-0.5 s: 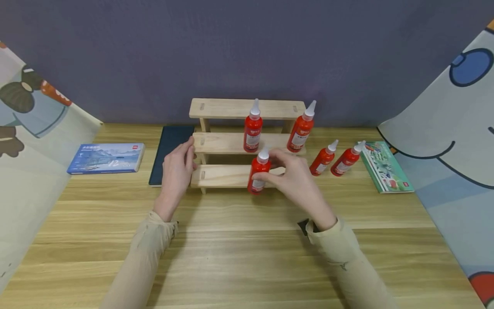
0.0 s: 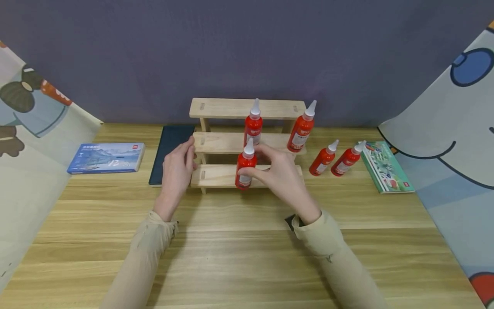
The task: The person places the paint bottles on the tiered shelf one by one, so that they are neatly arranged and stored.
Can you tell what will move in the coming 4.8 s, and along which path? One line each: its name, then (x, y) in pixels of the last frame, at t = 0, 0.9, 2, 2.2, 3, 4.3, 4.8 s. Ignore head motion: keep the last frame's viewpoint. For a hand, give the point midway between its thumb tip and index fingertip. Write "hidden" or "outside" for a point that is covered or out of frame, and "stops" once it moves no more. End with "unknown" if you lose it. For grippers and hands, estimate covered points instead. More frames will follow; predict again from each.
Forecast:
red paint bottle with white nozzle: (245, 167) (225, 153) (210, 136) (209, 135) (204, 128) stops
right hand: (244, 163) (222, 148) (206, 127) (205, 125) (200, 119) (234, 137) (276, 137)

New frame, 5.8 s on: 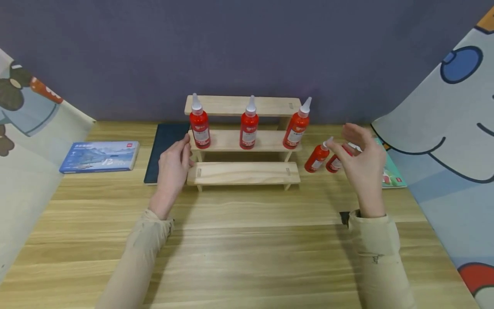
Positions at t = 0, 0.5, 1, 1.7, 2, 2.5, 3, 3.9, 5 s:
red paint bottle with white nozzle: (318, 156) (318, 156) (318, 155) (318, 155) (319, 156) (319, 155) (319, 156) (320, 152) (299, 159)
right hand: (340, 132) (334, 143) (326, 149) (323, 151) (323, 151) (323, 152) (324, 151) (326, 144) (306, 153)

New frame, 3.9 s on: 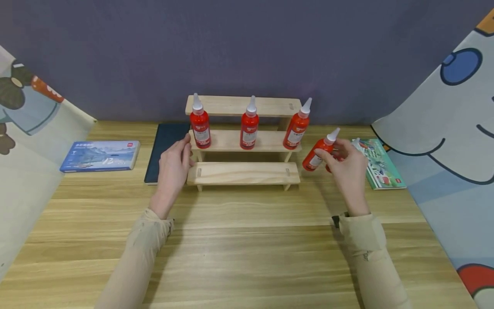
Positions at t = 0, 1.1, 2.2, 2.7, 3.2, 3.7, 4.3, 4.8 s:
red paint bottle with white nozzle: (320, 152) (299, 159) (294, 161) stops
right hand: (326, 144) (306, 153) (300, 157) (304, 154) (325, 146) (350, 142) (360, 145) (354, 149)

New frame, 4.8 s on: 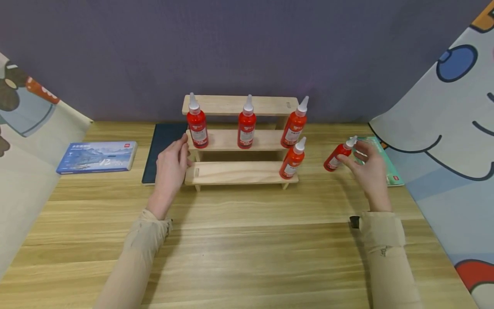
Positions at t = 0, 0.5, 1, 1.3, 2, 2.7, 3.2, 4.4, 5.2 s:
red paint bottle with white nozzle: (339, 154) (339, 155) (339, 155) (339, 155) (342, 157) (344, 154) (337, 156) (269, 163) (247, 161)
right hand: (351, 147) (347, 149) (345, 152) (344, 152) (347, 153) (350, 151) (342, 154) (274, 162) (250, 159)

